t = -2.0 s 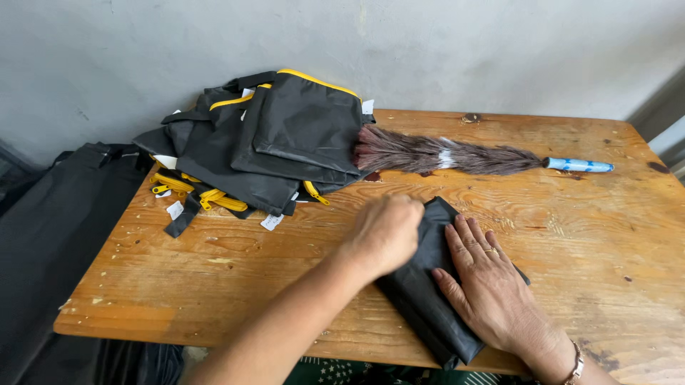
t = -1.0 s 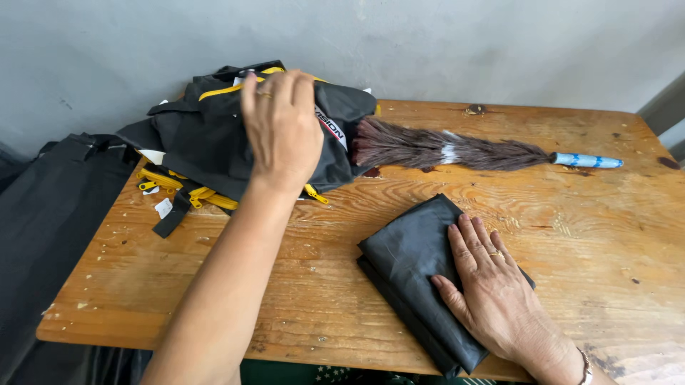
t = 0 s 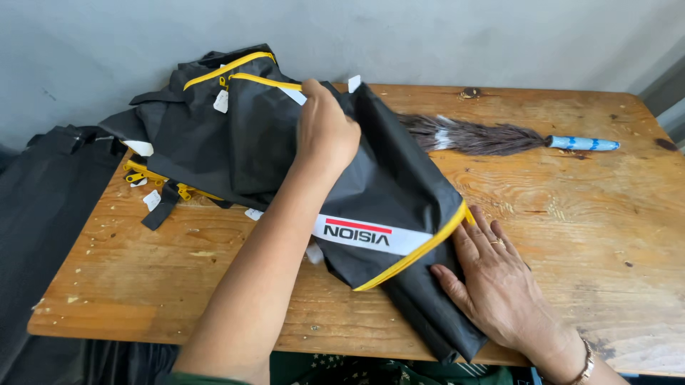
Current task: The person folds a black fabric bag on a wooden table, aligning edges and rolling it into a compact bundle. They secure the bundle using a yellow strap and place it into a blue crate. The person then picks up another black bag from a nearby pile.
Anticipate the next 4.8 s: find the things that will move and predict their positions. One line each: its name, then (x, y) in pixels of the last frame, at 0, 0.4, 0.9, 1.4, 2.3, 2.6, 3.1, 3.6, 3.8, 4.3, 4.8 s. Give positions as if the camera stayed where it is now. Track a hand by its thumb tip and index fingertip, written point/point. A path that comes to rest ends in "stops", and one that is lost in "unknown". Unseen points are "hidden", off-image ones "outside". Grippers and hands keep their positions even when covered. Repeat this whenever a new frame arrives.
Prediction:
folded black fabric bundle: (433, 299) (433, 299) (457, 268) (459, 263) (492, 225) (499, 230) (518, 229) (476, 244) (488, 238) (528, 234) (478, 274)
black VISION pouch with yellow zipper: (377, 192) (342, 205) (336, 206) (314, 203) (309, 193) stops
left hand: (336, 119)/(328, 101) (457, 240)/(409, 217) (390, 234)/(394, 220) (408, 231)/(386, 240) (476, 297)/(400, 197) (459, 296)/(419, 234) (504, 289)/(476, 207) (453, 257)/(413, 201) (442, 252)/(412, 198) (472, 336)/(471, 298) (444, 361)/(455, 358)
right hand: (436, 271)/(449, 217) (442, 276)/(453, 216) (451, 243)/(471, 187) (461, 255)/(473, 218) (482, 299)/(519, 239) (498, 323)/(504, 237) (504, 316)/(550, 226) (478, 282)/(521, 273) (488, 287)/(519, 236) (557, 338)/(585, 216) outside/(549, 376)

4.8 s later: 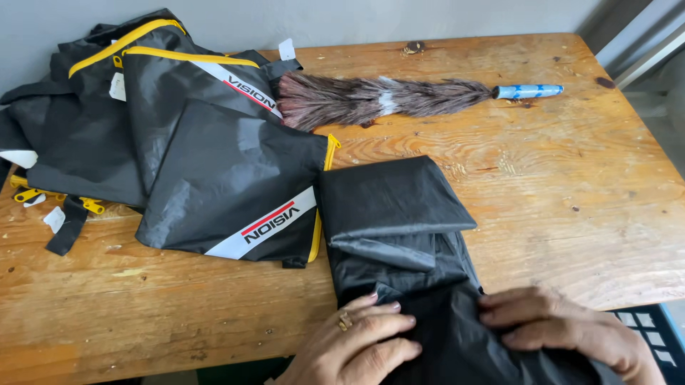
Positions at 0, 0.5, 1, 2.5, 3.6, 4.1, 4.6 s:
folded black fabric bundle: (417, 273) (416, 275) (413, 259) (417, 263) (415, 251) (421, 255) (426, 255)
left hand: (403, 350)/(415, 345) outside/(386, 321) (387, 326)/(367, 299) (389, 280)/(362, 249) (391, 266)/(397, 239) (394, 270)/(410, 249) (395, 277)/(406, 265)
right hand: (603, 383)/(508, 345) (492, 349)/(481, 336) (473, 325)/(478, 255) (400, 234)/(375, 208) (414, 382)/(402, 269) (419, 231)/(418, 147) (430, 237)/(447, 171)

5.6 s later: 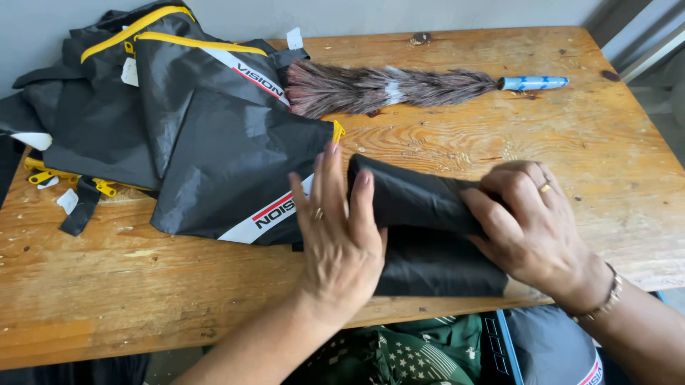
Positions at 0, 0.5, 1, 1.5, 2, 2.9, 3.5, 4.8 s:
folded black fabric bundle: (428, 225) (420, 230) (423, 228) (428, 240) (443, 238) (416, 239) (406, 238) (423, 170)
left hand: (373, 210)/(367, 183) (379, 219)/(371, 195) (364, 215)/(361, 202) (361, 221)/(367, 206) (394, 218)/(401, 223) (428, 271)/(421, 224) (393, 316)/(408, 227) (374, 221)/(361, 158)
right hand: (463, 232)/(468, 192) (463, 227)/(464, 191) (451, 242)/(464, 166) (442, 220)/(442, 192) (456, 205)/(447, 190) (418, 295)/(424, 197) (397, 297)/(420, 206) (486, 166)/(464, 87)

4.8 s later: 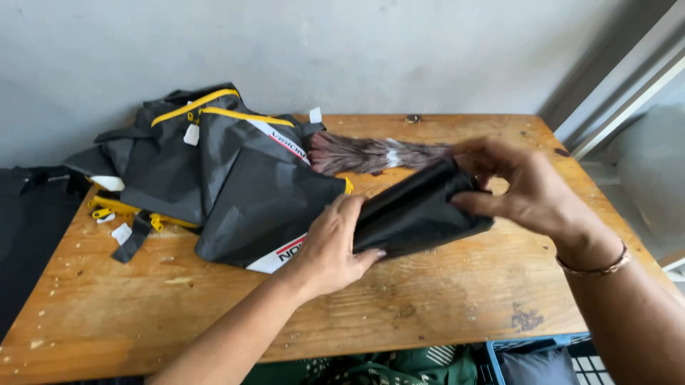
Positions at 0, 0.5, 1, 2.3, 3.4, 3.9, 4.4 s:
folded black fabric bundle: (420, 212) (398, 189) (396, 199) (398, 238) (414, 248) (415, 233) (415, 232)
left hand: (380, 253)/(371, 202) (388, 234)/(371, 201) (403, 213)/(361, 168) (390, 213)/(368, 208) (371, 209)/(357, 228) (370, 216)/(364, 223) (365, 231)/(365, 222)
right hand: (465, 209)/(447, 153) (414, 201)/(410, 160) (396, 233)/(396, 187) (424, 202)/(429, 199) (440, 178)/(439, 197) (454, 174)/(447, 192) (453, 173)/(447, 194)

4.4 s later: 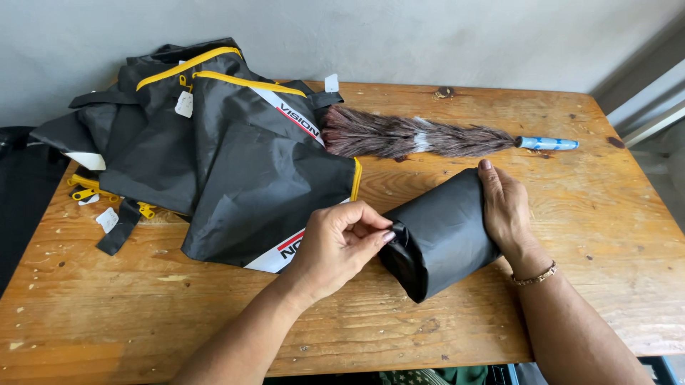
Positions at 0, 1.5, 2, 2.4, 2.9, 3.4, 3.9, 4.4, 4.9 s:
folded black fabric bundle: (441, 233) (436, 235) (442, 255) (441, 248) (433, 190) (408, 168) (413, 217) (427, 249) (425, 245)
left hand: (389, 237)/(389, 226) (415, 269)/(381, 194) (423, 290)/(412, 238) (410, 287)/(400, 227) (414, 244)/(390, 212) (425, 244)/(377, 209) (389, 218)/(333, 175) (445, 270)/(422, 197) (413, 266)/(408, 200)
right hand: (487, 163)/(477, 185) (495, 169)/(489, 184) (482, 178)/(483, 196) (484, 261)/(460, 183) (520, 198)/(484, 158) (430, 242)/(428, 219) (458, 267)/(436, 215) (465, 254)/(448, 200) (397, 283)/(421, 212)

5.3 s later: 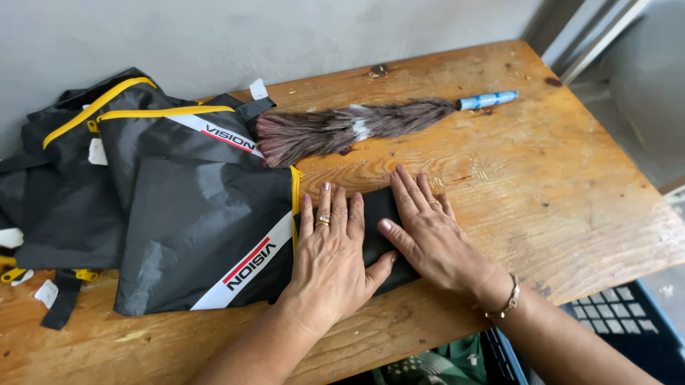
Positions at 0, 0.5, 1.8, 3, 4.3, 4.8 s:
folded black fabric bundle: (375, 244) (375, 242) (413, 314) (382, 317) (427, 296) (456, 259)
left hand: (393, 252)/(356, 193) (388, 254)/(354, 194) (395, 347)/(386, 262) (390, 382)/(413, 300) (383, 309)/(382, 254) (366, 282)/(352, 212)
right hand: (380, 225)/(391, 172) (376, 214)/(389, 160) (442, 383)/(442, 302) (438, 384)/(399, 354) (461, 349)/(439, 268) (486, 296)/(469, 226)

